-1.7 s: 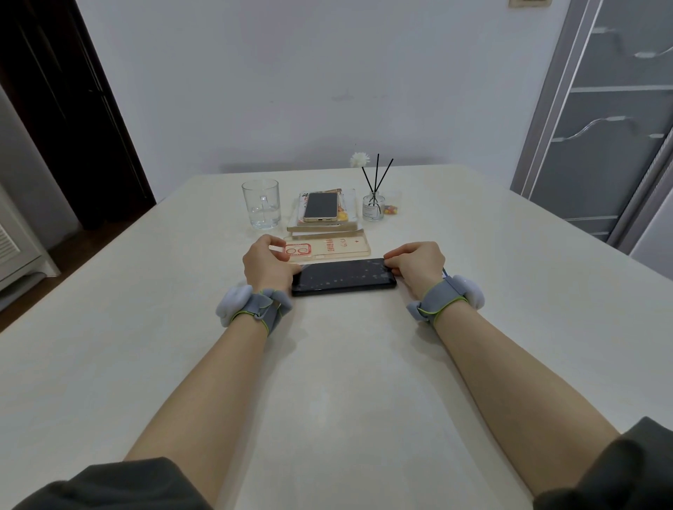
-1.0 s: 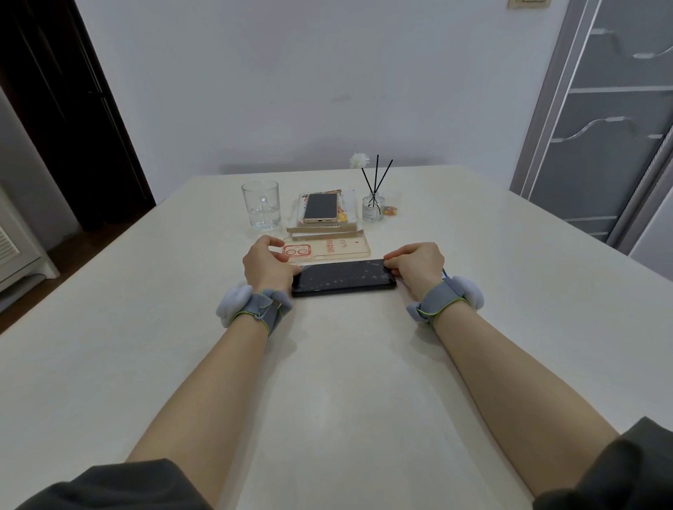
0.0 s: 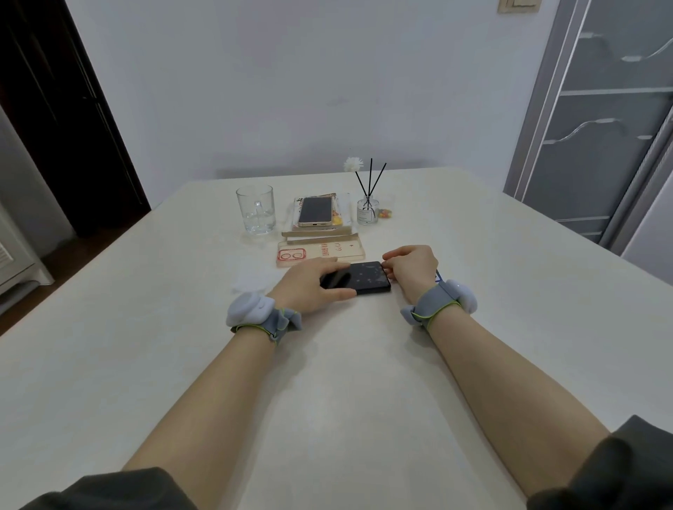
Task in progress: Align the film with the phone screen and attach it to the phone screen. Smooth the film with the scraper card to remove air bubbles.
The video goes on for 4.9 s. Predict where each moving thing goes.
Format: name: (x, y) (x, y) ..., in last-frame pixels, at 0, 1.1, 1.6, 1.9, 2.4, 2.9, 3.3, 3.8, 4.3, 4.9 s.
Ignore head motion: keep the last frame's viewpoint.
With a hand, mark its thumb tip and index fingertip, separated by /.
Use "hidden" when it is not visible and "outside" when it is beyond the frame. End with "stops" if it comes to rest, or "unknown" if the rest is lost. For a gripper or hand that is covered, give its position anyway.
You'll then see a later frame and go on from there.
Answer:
scraper card printed with small portraits: hidden hidden (402, 266) (411, 264) (398, 253) (408, 259) (408, 252) (403, 254) (405, 254) (406, 259)
left hand: (353, 290)/(348, 262) (352, 286)/(351, 265) (355, 290)/(351, 263) (363, 284)/(360, 264) (347, 279)/(328, 266) (349, 280)/(345, 267) (357, 288)/(364, 271) stops
right hand: (395, 265)/(384, 261) (399, 256)/(389, 251) (413, 270)/(414, 261) (424, 261)/(424, 231) (406, 247)/(406, 244) (417, 252)/(420, 243) (412, 259)/(419, 242) (413, 261)/(405, 237) (419, 262)/(406, 239) (424, 259)/(409, 241)

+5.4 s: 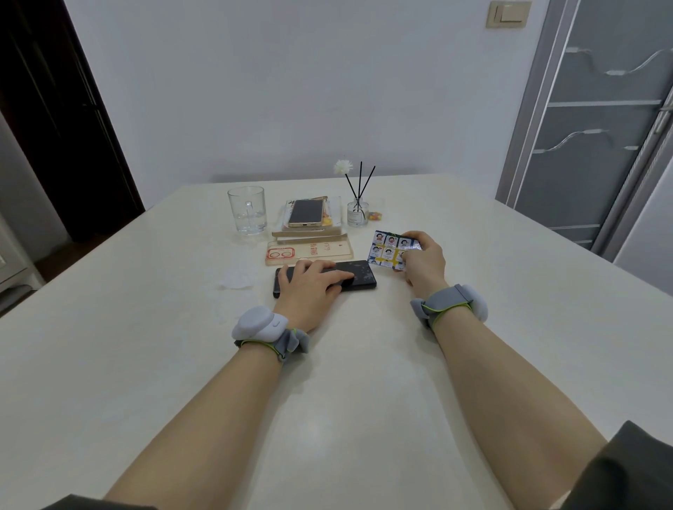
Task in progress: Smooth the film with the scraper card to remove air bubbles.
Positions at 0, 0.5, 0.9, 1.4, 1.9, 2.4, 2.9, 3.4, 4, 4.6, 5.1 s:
scraper card printed with small portraits: (394, 251) (383, 252) (380, 258) (371, 261) (344, 266) (350, 264) (313, 268) (296, 271) (306, 271) (299, 272) (315, 272)
left hand: (339, 279)/(353, 269) (330, 277)/(316, 255) (292, 266)/(291, 251) (277, 278)/(284, 254) (276, 275)/(274, 250) (269, 273)/(271, 250) (263, 273)/(268, 250) (260, 271)/(266, 250) stops
right hand: (410, 258)/(399, 237) (388, 255)/(391, 240) (385, 260)/(386, 258) (385, 260)/(383, 262) (356, 262)/(355, 271) (361, 260)/(359, 265) (321, 260)/(324, 266) (304, 263)/(306, 271) (314, 265)/(313, 274) (311, 268)/(310, 278) (329, 272)/(327, 279)

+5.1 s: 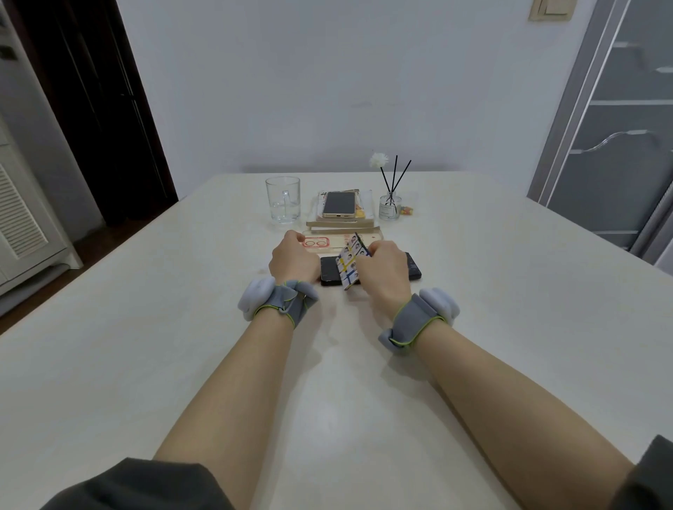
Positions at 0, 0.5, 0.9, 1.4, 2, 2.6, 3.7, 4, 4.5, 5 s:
scraper card printed with small portraits: (353, 261) (363, 268) (371, 265) (360, 270) (369, 256) (367, 262) (366, 265) (366, 266) (368, 269) (363, 265)
right hand: (366, 262)/(365, 268) (373, 258)/(378, 268) (384, 257)/(388, 263) (374, 264)/(371, 271) (381, 251)/(375, 257) (378, 257)/(372, 254) (375, 264)/(366, 261) (374, 265)/(365, 263) (376, 265)/(372, 270) (373, 262)/(367, 264)

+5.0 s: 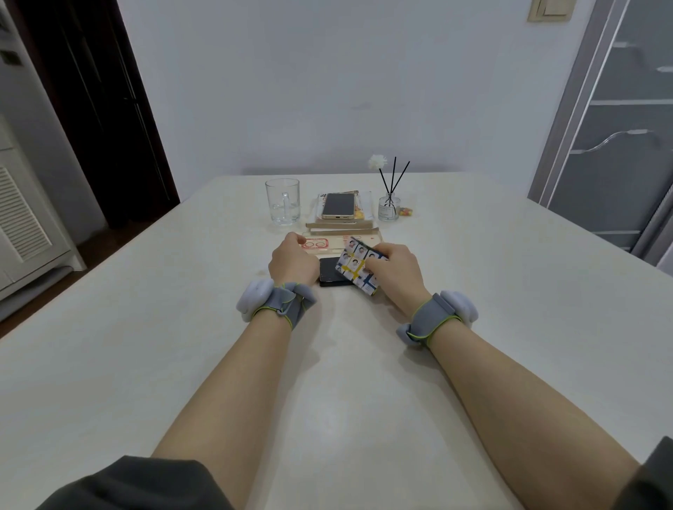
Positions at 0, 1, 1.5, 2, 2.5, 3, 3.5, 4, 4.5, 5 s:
scraper card printed with small portraits: (362, 266) (356, 267) (353, 270) (349, 266) (353, 266) (354, 254) (336, 260) (336, 260) (342, 262) (381, 246)
right hand: (371, 263)/(365, 265) (364, 266)/(357, 267) (362, 265)/(356, 270) (359, 264)/(351, 264) (365, 262)/(358, 264) (367, 253)/(362, 245) (346, 254)/(337, 250) (350, 254)/(340, 250) (355, 258)/(344, 254) (392, 243)/(385, 239)

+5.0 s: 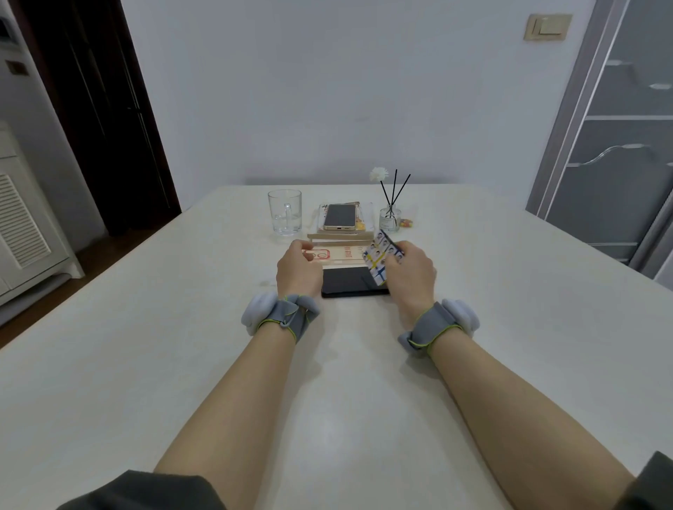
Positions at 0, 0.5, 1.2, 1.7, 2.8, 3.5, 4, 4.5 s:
scraper card printed with small portraits: (383, 258) (393, 260) (381, 272) (382, 271) (399, 272) (413, 269) (403, 271) (405, 272)
left hand: (308, 266)/(313, 247) (353, 263)/(348, 272) (375, 287)/(366, 272) (368, 288)/(358, 259) (357, 275)/(372, 277) (377, 287)/(368, 273) (370, 284)/(368, 273) (370, 284)/(367, 273)
right hand: (393, 255)/(386, 250) (403, 253)/(394, 253) (398, 276)/(387, 273) (394, 269)/(391, 268) (410, 267)/(409, 267) (426, 271)/(417, 263) (418, 272)/(408, 263) (420, 272)/(409, 264)

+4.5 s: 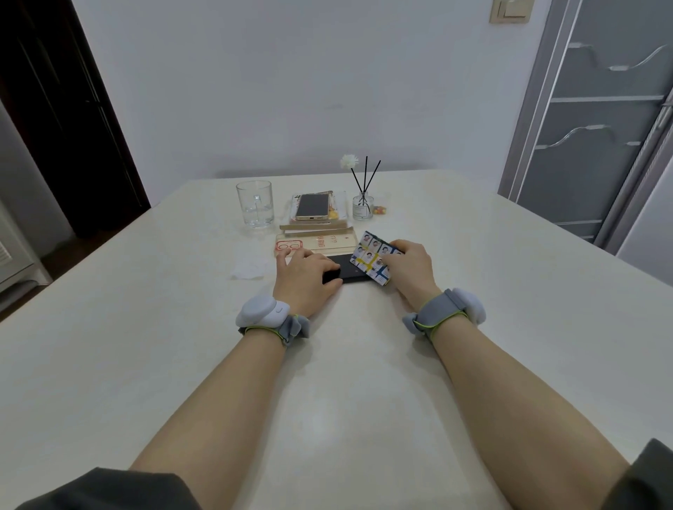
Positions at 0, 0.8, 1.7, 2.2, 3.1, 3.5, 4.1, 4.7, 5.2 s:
scraper card printed with small portraits: (376, 259) (373, 261) (378, 257) (373, 259) (370, 258) (367, 264) (362, 261) stops
left hand: (342, 273)/(340, 262) (341, 273)/(337, 260) (341, 273)/(338, 260) (341, 274)/(338, 260) (314, 275)/(327, 242) (313, 273)/(328, 242) (311, 272)/(327, 242) (309, 274)/(326, 242) (306, 275)/(322, 240)
right hand: (391, 258)/(381, 250) (385, 262)/(378, 253) (391, 258)/(383, 250) (385, 259)/(378, 250) (381, 258)/(373, 251) (378, 262)/(371, 256) (373, 261)/(364, 254) stops

